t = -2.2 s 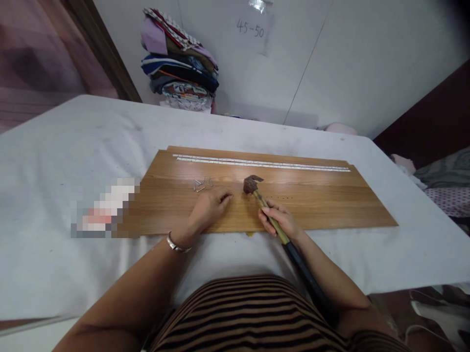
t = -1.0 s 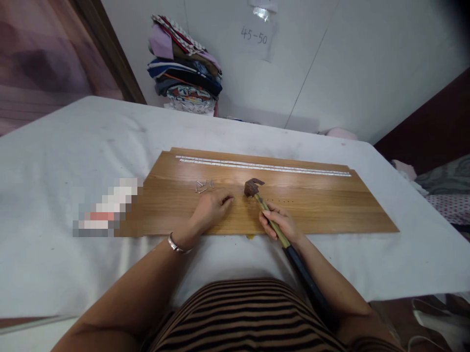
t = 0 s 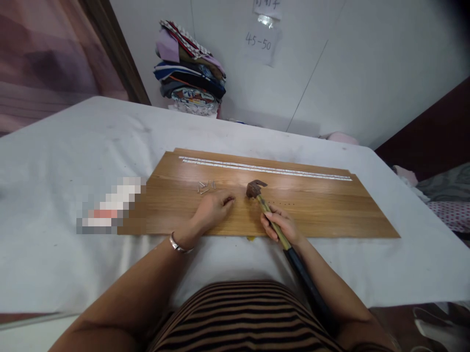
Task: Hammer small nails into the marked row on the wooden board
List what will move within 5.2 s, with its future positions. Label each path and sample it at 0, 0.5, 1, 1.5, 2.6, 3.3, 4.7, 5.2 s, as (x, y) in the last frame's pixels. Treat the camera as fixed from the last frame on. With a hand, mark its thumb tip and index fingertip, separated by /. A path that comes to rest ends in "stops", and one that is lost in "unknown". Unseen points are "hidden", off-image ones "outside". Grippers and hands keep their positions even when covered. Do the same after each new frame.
claw hammer with yellow and black handle: (285, 243) (285, 244) (286, 244) (286, 244) (286, 244) (286, 244) (295, 239) (299, 238)
left hand: (232, 201)/(234, 203) (232, 201)/(234, 204) (233, 200)/(234, 203) (232, 201)/(234, 203) (232, 201)/(235, 203) (232, 201)/(235, 203) (243, 197)/(242, 199) (252, 194)/(253, 197)
right hand: (265, 213)/(267, 220) (265, 213)/(267, 220) (265, 213)/(267, 219) (266, 214)/(267, 218) (266, 214)/(267, 217) (266, 213)/(265, 217) (280, 207)/(270, 199) (285, 206)/(275, 198)

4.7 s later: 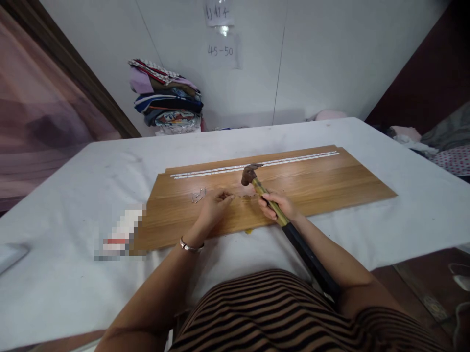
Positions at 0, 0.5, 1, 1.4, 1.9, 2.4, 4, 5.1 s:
claw hammer with yellow and black handle: (283, 221) (286, 220) (284, 223) (286, 226) (285, 228) (284, 228) (237, 203) (204, 233)
left hand: (232, 196)/(232, 199) (242, 191)/(244, 194) (244, 195)/(246, 198) (230, 198)/(233, 194) (231, 201)/(234, 202) (232, 201)/(236, 202) (231, 163)/(239, 176) (221, 190)/(230, 202)
right hand: (263, 196)/(254, 191) (266, 194)/(258, 190) (263, 198)/(256, 195) (262, 201)/(259, 199) (261, 204)/(255, 203) (260, 205)/(257, 204) (233, 171)/(235, 168) (232, 246)/(219, 238)

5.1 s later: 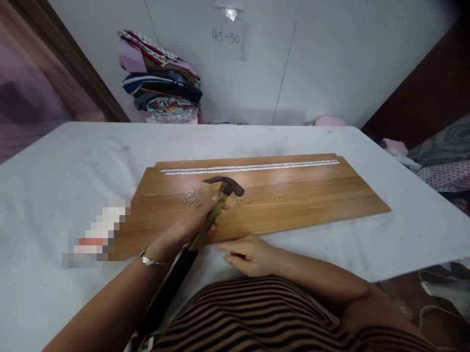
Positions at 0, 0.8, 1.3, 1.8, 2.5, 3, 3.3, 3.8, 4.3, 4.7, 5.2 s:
left hand: (220, 195)/(228, 207) (229, 200)/(231, 215) (233, 202)/(233, 216) (232, 200)/(232, 216) (232, 200)/(231, 214) (233, 200)/(232, 215) (234, 202)/(233, 216) (232, 201)/(232, 217) (233, 202)/(231, 217) (234, 201)/(232, 215) (234, 203)/(233, 219)
right hand: (227, 259)/(214, 248) (244, 233)/(234, 231) stops

